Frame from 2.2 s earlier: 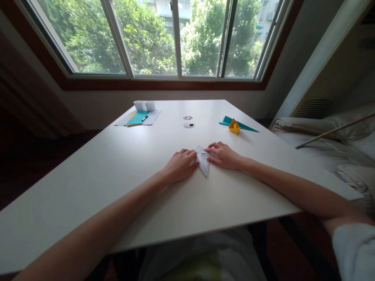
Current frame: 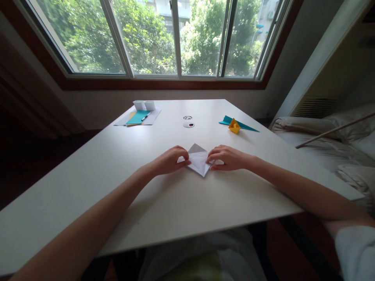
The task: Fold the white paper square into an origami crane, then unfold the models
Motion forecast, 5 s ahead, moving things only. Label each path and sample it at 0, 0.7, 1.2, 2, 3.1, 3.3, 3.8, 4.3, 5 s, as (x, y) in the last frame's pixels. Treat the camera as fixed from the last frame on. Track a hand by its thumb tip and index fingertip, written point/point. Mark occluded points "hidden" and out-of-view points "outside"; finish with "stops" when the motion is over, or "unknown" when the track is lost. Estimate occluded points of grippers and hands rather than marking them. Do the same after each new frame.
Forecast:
left hand: (191, 163)/(189, 164) (191, 166)/(193, 163) (190, 163)/(192, 163) (187, 159)/(188, 162) (190, 158)/(192, 157) (190, 155)/(191, 157) (191, 155)/(193, 155) (190, 155)/(192, 156) (186, 155)/(187, 157)
right hand: (211, 169)/(207, 165) (213, 163)/(207, 162) (213, 162)/(208, 162) (210, 169)/(206, 161) (209, 150)/(211, 155) (209, 153)/(206, 153) (209, 153)/(210, 155) (206, 150)/(210, 155) (214, 157)/(210, 155)

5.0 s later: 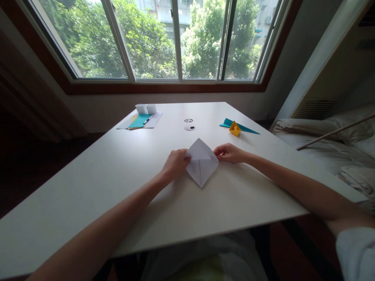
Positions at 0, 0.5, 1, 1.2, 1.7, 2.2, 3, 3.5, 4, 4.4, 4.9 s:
white folded origami paper: (201, 162) (200, 162) (202, 164) (202, 163) (202, 163) (202, 166) (202, 164) (204, 163) (204, 165) (204, 164) (209, 162)
left hand: (189, 157)/(190, 159) (189, 157)/(191, 159) (191, 158)/(193, 161) (191, 158)/(192, 160) (191, 158)/(193, 160) (189, 151)/(191, 157) (188, 162)/(192, 160) (196, 163)/(195, 158) (199, 161)/(194, 162) (197, 161)/(194, 160) (202, 164)/(200, 162)
right hand: (215, 160)/(212, 158) (213, 161)/(210, 158) (209, 158)/(211, 158) (210, 161)/(211, 159) (208, 160)/(213, 159) (209, 161)/(210, 160) (208, 160)/(209, 161) (208, 161)/(209, 160) (207, 162)/(210, 162) (208, 159)/(211, 160) (209, 152)/(208, 151)

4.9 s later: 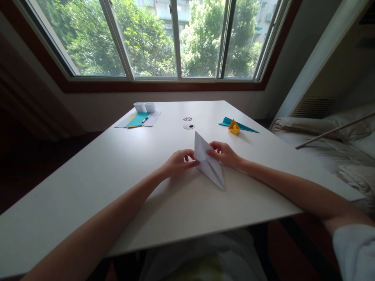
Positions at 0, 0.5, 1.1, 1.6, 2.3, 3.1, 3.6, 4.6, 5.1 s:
white folded origami paper: (207, 161) (203, 165) (201, 168) (201, 171) (205, 166) (200, 172) (198, 179) (200, 181) (201, 181)
left hand: (200, 163)/(198, 160) (195, 150)/(192, 152) (195, 146)/(192, 147) (195, 145)/(192, 144) (198, 159)/(198, 160) (201, 150)/(198, 153) (201, 148)/(199, 150) (204, 149)/(201, 151) (204, 149)/(201, 152)
right hand: (207, 151)/(206, 150) (206, 156)/(205, 154) (204, 161)/(203, 159) (204, 163)/(204, 162) (206, 158)/(205, 155) (205, 156)/(204, 159) (204, 149)/(203, 150) (203, 147)/(204, 142) (205, 143)/(204, 143)

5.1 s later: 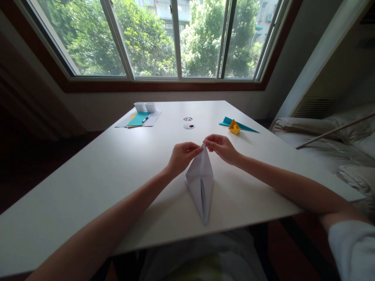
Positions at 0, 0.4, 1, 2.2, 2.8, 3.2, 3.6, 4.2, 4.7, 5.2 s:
white folded origami paper: (201, 181) (201, 181) (197, 168) (199, 164) (200, 163) (203, 163) stops
left hand: (204, 149)/(201, 152) (204, 149)/(202, 152) (194, 152)/(192, 146) (202, 177)/(196, 156) (204, 177)/(196, 157) (208, 181)/(203, 164) (208, 183)/(203, 165) (210, 186)/(204, 156) (208, 185)/(205, 160) unknown
right hand: (205, 143)/(204, 143) (204, 143)/(205, 144) (204, 161)/(204, 155) (202, 170)/(198, 158) (204, 181)/(199, 156) (206, 165)/(197, 153) (204, 159)/(195, 149) (205, 140)/(201, 139) (201, 145)/(200, 144) (200, 141)/(201, 143)

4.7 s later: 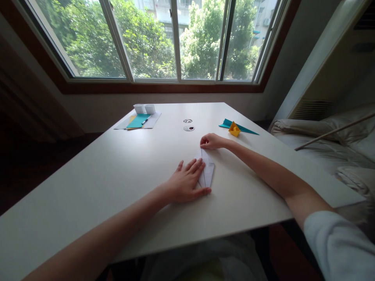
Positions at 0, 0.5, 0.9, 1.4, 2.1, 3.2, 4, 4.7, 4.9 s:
right hand: (202, 148)/(201, 147) (202, 144)/(202, 146) (201, 143)/(201, 145) (201, 144)/(200, 146) (200, 143)/(200, 145) (199, 149)/(201, 144) (198, 145)/(200, 142) (203, 170)/(200, 164) (202, 179)/(199, 163)

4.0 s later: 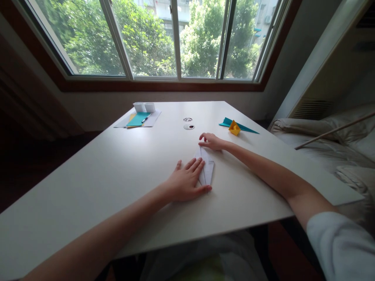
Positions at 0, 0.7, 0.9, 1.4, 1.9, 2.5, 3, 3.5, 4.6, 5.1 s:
white folded origami paper: (205, 166) (200, 168) (199, 167) (201, 164) (203, 157) (192, 151) (200, 164) stops
left hand: (210, 187)/(206, 161) (196, 166)/(198, 161) (202, 179)/(198, 159) (204, 181)/(198, 156) (196, 169)/(196, 171) (186, 152)/(184, 146) (195, 172)/(198, 172) (197, 173)/(199, 163) (194, 170)/(198, 168) (194, 172)/(196, 165)
right hand: (199, 143)/(200, 140) (204, 169)/(201, 162) (203, 177)/(200, 162) (208, 174)/(201, 161) (206, 168)/(205, 161) (218, 147)/(215, 134) (209, 164)/(202, 163) (209, 162)/(203, 161) (211, 178)/(203, 161) (212, 172)/(214, 169)

